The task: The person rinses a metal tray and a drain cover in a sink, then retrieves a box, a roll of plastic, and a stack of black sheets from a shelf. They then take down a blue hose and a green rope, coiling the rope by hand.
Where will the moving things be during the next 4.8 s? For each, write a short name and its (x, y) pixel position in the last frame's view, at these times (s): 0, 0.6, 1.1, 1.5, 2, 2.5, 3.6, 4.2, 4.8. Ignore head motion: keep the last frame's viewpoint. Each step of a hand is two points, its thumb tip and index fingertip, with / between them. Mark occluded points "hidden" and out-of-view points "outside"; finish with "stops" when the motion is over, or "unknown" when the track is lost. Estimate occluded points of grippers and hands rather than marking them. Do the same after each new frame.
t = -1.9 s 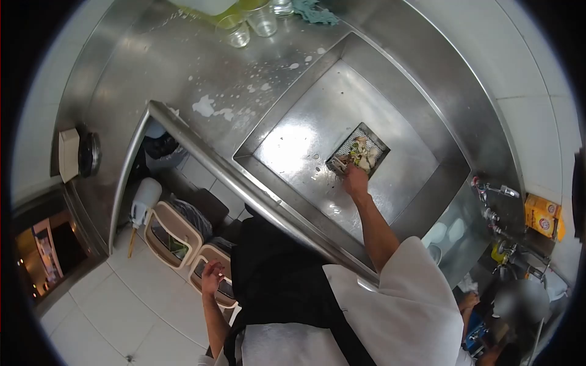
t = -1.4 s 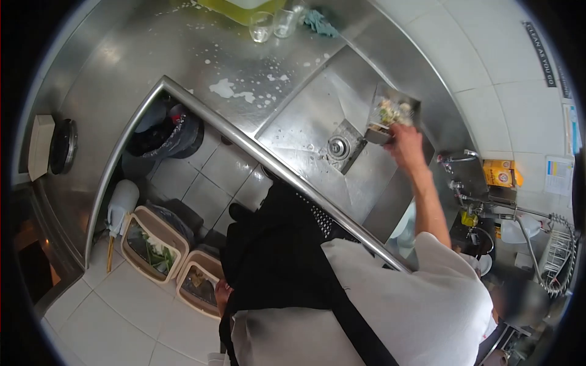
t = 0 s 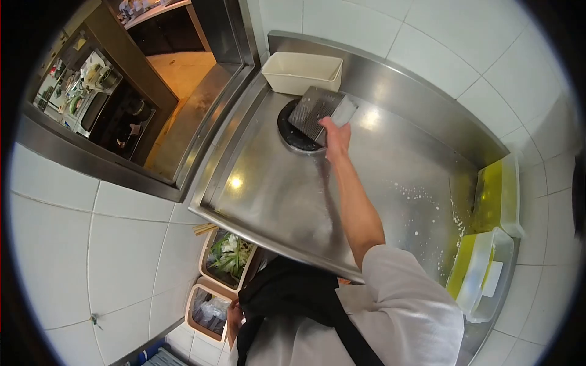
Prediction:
square metal strainer tray: (320, 114) (347, 136) outside outside stops
left hand: (247, 302)/(246, 296) (267, 281)/(271, 268) (307, 326)/(315, 320) outside outside (351, 358)/(354, 355) outside (336, 358)/(335, 353) outside/(354, 365)
right hand: (323, 114)/(332, 112) (324, 169)/(349, 156) outside outside outside outside outside outside outside

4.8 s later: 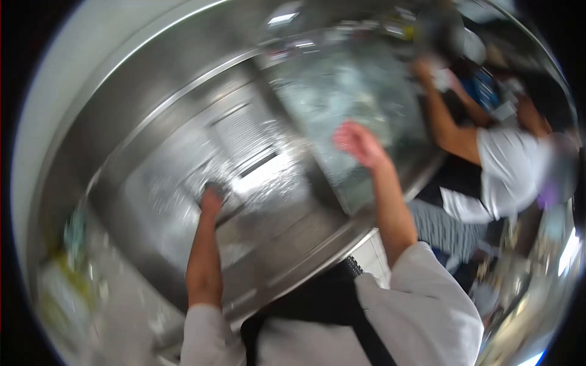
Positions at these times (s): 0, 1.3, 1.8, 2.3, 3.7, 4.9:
left hand: (222, 193)/(218, 186) (225, 186)/(226, 182) (219, 195)/(220, 186) (204, 242)/(204, 234) (188, 330)/(186, 324) (187, 332)/(185, 326)
right hand: (349, 120)/(341, 125) (357, 121)/(347, 131) (347, 120)/(337, 129) (348, 118)/(335, 126) (208, 191)/(211, 188) (233, 202)/(233, 200)

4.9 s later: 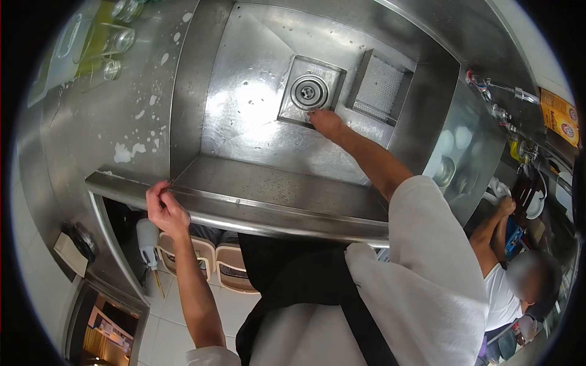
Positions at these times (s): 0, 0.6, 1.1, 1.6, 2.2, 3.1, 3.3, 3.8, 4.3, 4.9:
square metal strainer tray: (379, 87) (379, 87) (379, 87) (379, 87) (379, 87) (376, 88) (342, 98) (317, 91) (311, 91) (310, 93)
left hand: (161, 189)/(165, 180) (159, 193)/(161, 185) (193, 278)/(186, 272) (194, 303)/(194, 296) (269, 252)/(267, 240) (369, 129)/(376, 116) (334, 132)/(338, 119) (312, 124)/(321, 114) (304, 125)/(316, 113) (459, 76)/(464, 76)
right hand: (315, 119)/(315, 117) (303, 122)/(302, 121) (158, 272)/(149, 265) (211, 312)/(204, 313) (444, 174)/(439, 171) (472, 176)/(463, 171) (498, 168)/(490, 159) (507, 124)/(498, 117) (497, 100)/(488, 97) (471, 107)/(467, 101)

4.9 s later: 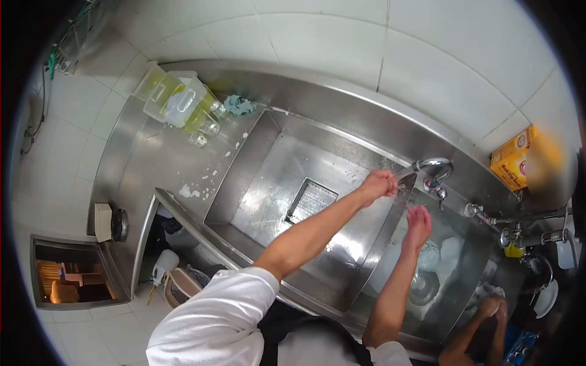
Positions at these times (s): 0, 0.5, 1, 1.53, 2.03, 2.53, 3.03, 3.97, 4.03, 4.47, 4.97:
left hand: (389, 180)/(392, 178) (408, 169)/(413, 169) (286, 260)/(285, 259) (264, 258)/(266, 241) unknown
right hand: (419, 207)/(420, 204) (436, 200)/(447, 199) (435, 227)/(442, 223) (283, 245)/(295, 235) unknown

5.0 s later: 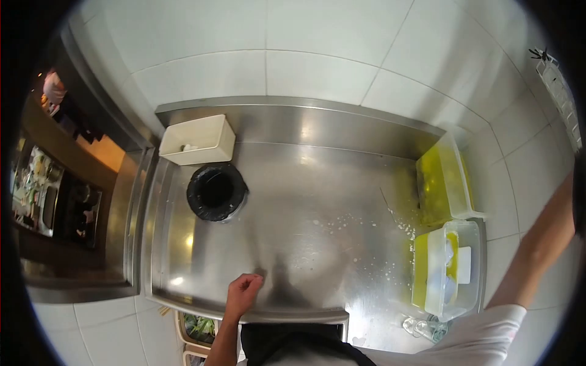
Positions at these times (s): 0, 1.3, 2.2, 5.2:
left hand: (258, 278)/(259, 277) (219, 220)/(225, 219) (504, 312)/(501, 312) (283, 249)/(291, 244)

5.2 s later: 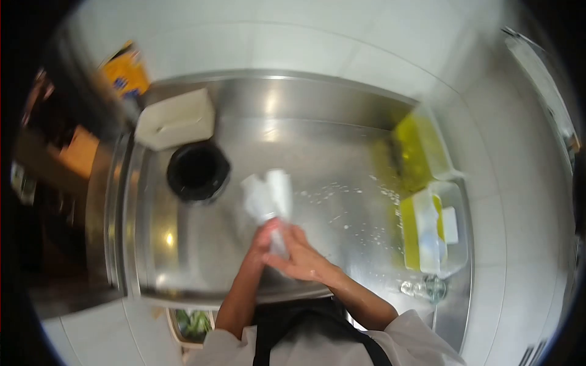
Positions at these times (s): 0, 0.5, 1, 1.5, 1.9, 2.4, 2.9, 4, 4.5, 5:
roll of white plastic bags: (268, 201) (243, 138) stops
looped black cable: hidden hidden hidden hidden hidden hidden hidden (223, 215) (185, 170) hidden

